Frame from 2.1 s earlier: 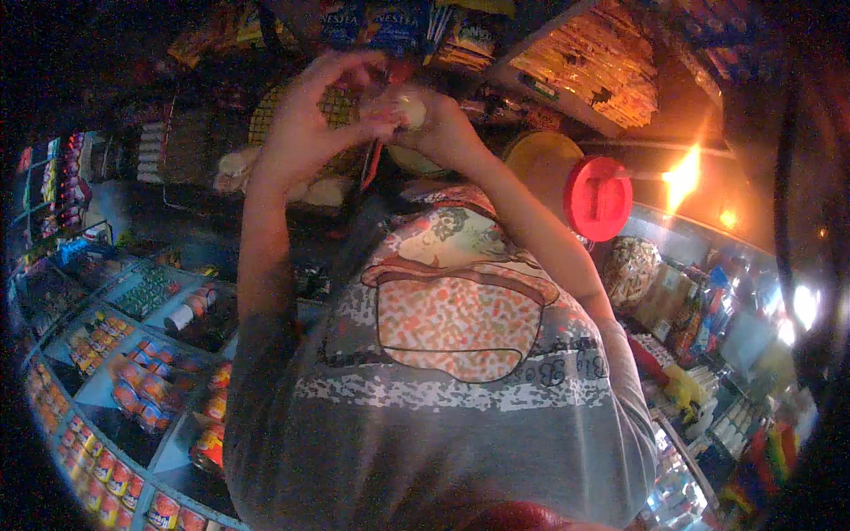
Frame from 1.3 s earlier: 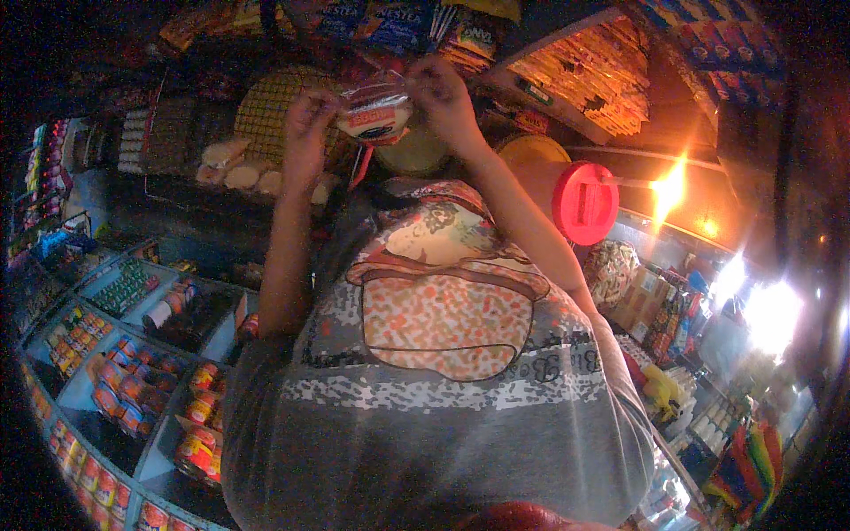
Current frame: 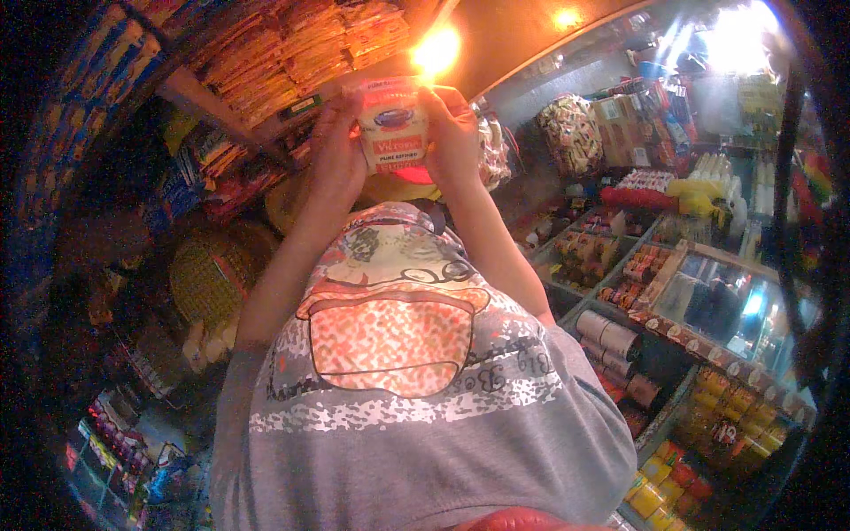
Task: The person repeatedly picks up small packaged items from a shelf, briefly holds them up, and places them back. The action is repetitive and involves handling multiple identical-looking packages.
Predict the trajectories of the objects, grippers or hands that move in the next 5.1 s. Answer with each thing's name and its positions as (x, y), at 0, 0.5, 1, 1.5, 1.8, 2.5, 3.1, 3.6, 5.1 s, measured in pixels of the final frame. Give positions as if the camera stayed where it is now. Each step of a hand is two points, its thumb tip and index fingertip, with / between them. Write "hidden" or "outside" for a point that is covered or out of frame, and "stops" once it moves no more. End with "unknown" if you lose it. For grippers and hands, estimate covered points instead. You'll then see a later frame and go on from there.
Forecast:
small sugar packet: (394, 129) (395, 118) (414, 105) (436, 105) (423, 102) (399, 103) (413, 131) (498, 170) hidden
left hand: (354, 97)/(360, 95) (345, 90)/(347, 85) (372, 79)/(373, 70) (387, 67)/(396, 60) (374, 63)/(384, 55) (348, 67)/(357, 60) (380, 78)/(397, 73) (465, 179)/(464, 148) (181, 345)/(175, 352)
right hand: (429, 90)/(423, 91) (428, 67)/(421, 68) (451, 66)/(437, 66) (480, 68)/(466, 67) (462, 65)/(451, 64) (442, 58)/(434, 57) (460, 85)/(435, 86) (510, 176)/(498, 163) (434, 219)/(432, 213)

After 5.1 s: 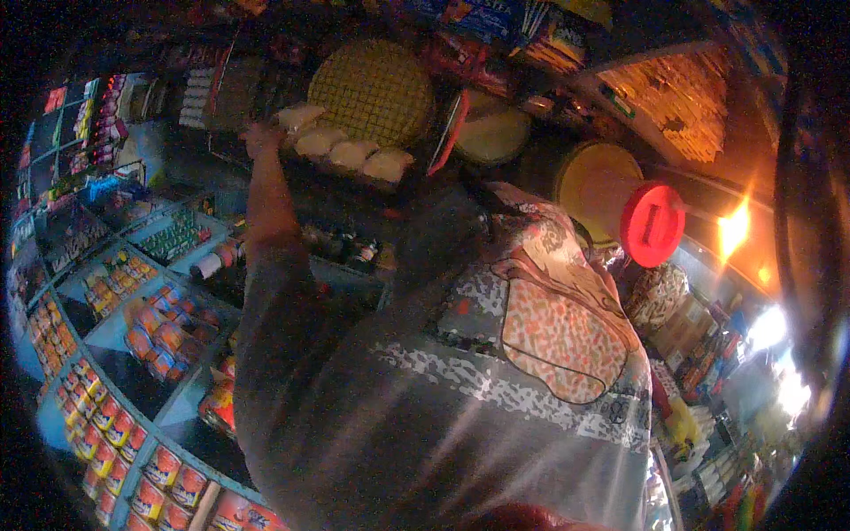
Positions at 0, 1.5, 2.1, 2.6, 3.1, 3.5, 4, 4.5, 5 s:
small sugar packet: (297, 118) (491, 96) (482, 93) (536, 108) (623, 159) (631, 165) (639, 167) (662, 190) (649, 165)
left hand: (280, 127)/(267, 125) (468, 79)/(469, 76) (460, 90)/(463, 73) (534, 58)/(542, 60) (623, 98)/(629, 107) (625, 133)/(641, 122) (618, 129)/(637, 111) (663, 128)/(666, 124) (638, 118)/(640, 103)
right hand: (586, 268)/(585, 261) (525, 90)/(518, 76) (510, 83)/(505, 74) (570, 88)/(562, 83) (676, 168)/(673, 160) (677, 171)/(674, 170) (690, 181)/(684, 173) (702, 209)/(701, 197) (704, 185)/(700, 177)

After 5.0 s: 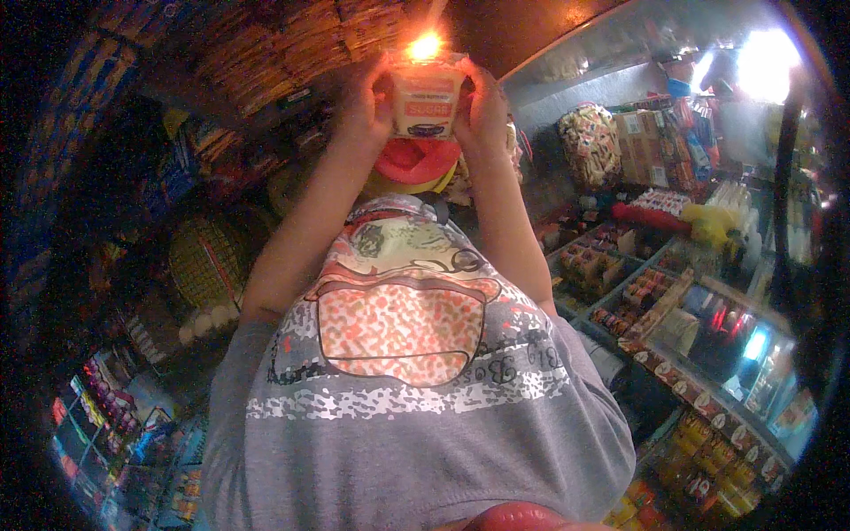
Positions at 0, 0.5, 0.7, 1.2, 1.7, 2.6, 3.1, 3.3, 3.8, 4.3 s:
small sugar packet: (426, 100) (399, 98) (398, 121) (459, 120) (475, 154) hidden hidden hidden hidden hidden
small sugar packet: (256, 287) (256, 287) (256, 287) (256, 287) (256, 287) (256, 287) (235, 299) (231, 291) (229, 237) (248, 222)
left hand: (390, 78)/(384, 64) (348, 59)/(366, 55) (378, 78)/(388, 72) (441, 121)/(451, 108) (449, 158)/(456, 137) (209, 318)/(203, 319) (265, 301)/(259, 297) (263, 293)/(261, 293) (227, 232)/(234, 232) (247, 207)/(245, 201)
right hand: (470, 65)/(462, 64) (438, 55)/(432, 55) (416, 74)/(411, 73) (469, 117)/(470, 103) (473, 175)/(476, 154) (478, 224)/(479, 227) (493, 196)/(490, 193) (483, 191)/(481, 183) (288, 216)/(257, 178) (279, 179)/(270, 172)

